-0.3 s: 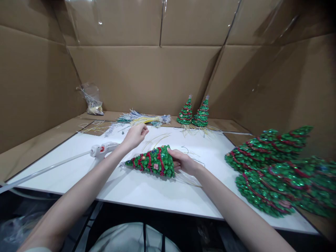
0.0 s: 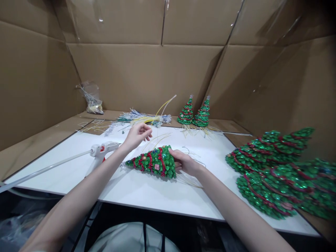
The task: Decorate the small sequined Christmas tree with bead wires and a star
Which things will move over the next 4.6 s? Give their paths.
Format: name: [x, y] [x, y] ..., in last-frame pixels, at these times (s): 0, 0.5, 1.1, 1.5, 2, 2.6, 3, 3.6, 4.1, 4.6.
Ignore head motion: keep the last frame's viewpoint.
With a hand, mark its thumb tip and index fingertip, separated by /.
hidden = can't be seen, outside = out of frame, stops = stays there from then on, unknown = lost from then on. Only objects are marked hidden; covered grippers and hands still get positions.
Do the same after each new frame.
yellow bead wire: [159, 112] [150, 107] [142, 117] [146, 121] [148, 129] [148, 126] [148, 128] [147, 122] [144, 127] [144, 129]
left hand: [153, 130]/[150, 132] [152, 130]/[151, 132] [154, 134]/[148, 132] [156, 141]/[151, 123] [155, 143]/[157, 129] [154, 133]/[155, 132] [156, 136]/[154, 134] [154, 135]/[150, 128] [155, 135]/[137, 113] [156, 135]/[153, 132]

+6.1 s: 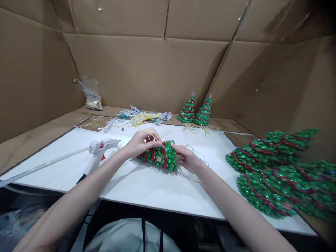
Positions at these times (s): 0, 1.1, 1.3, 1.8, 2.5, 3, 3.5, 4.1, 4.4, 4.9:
yellow bead wire: [151, 139] [133, 167] [139, 169] [133, 168] [133, 167] [139, 166] [137, 161] [138, 156] [140, 157] [143, 159]
left hand: [163, 143]/[162, 145] [167, 154]/[165, 156] [167, 157]/[165, 159] [164, 155]/[165, 155] [164, 156]/[163, 154] [167, 156]/[165, 154] [165, 155]/[163, 152] [163, 153]/[162, 151] [165, 152]/[165, 152] [166, 157]/[166, 155]
right hand: [171, 144]/[180, 154] [171, 141]/[180, 153] [171, 141]/[180, 153] [171, 141]/[182, 154] [171, 141]/[181, 153] [172, 144]/[180, 152] [172, 146]/[176, 154] [172, 146]/[176, 154] [172, 146]/[175, 155] [171, 147]/[171, 156]

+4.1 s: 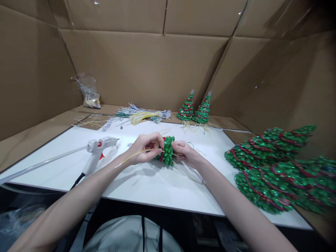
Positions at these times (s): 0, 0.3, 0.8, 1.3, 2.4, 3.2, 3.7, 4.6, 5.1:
yellow bead wire: [136, 154] [138, 155] [142, 157] [143, 152] [150, 152] [157, 153] [157, 152] [170, 157] [180, 165]
left hand: [162, 151]/[161, 149] [164, 150]/[163, 150] [165, 155]/[165, 153] [160, 152]/[163, 150] [163, 152]/[166, 152] [164, 153]/[166, 153] [162, 152]/[165, 153] [149, 152]/[152, 153] [157, 152]/[158, 155]

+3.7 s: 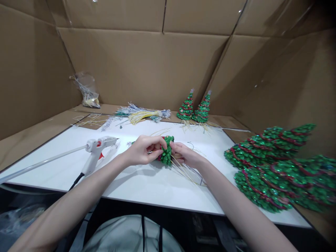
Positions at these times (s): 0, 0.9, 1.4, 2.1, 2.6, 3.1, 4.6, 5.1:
yellow bead wire: [156, 152] [169, 156] [180, 165] [188, 177] [190, 179] [190, 176] stops
left hand: [161, 152]/[165, 152] [149, 152]/[152, 153] [157, 152]/[158, 155] [159, 154]/[162, 152] [158, 152]/[158, 154] [155, 153]/[154, 156] [156, 150]/[156, 153] [158, 150]/[157, 153]
right hand: [170, 143]/[175, 152] [169, 143]/[176, 152] [169, 143]/[176, 152] [168, 141]/[175, 153] [173, 152]/[173, 152] [168, 153]/[168, 154] [167, 154]/[168, 155] [166, 156]/[169, 155]

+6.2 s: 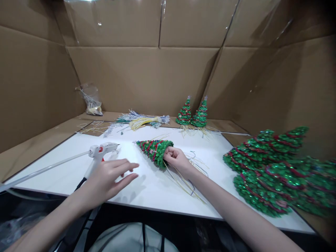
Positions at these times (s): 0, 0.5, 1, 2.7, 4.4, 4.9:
white hot glue gun: [101, 152] [101, 152] [104, 153] [133, 171] hidden hidden
left hand: [134, 173]/[139, 167] [91, 166]/[89, 162] [107, 163]/[107, 161] [130, 179]/[129, 180] unknown

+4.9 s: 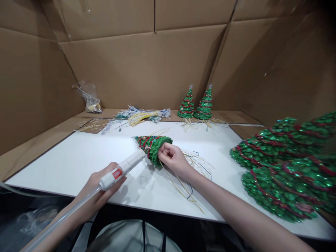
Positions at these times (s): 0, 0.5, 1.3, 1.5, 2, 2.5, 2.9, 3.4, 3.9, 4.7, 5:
white hot glue gun: hidden hidden [122, 172] [122, 173] [120, 169] [119, 172] [114, 172] [99, 154] [98, 152] [94, 153] [94, 153]

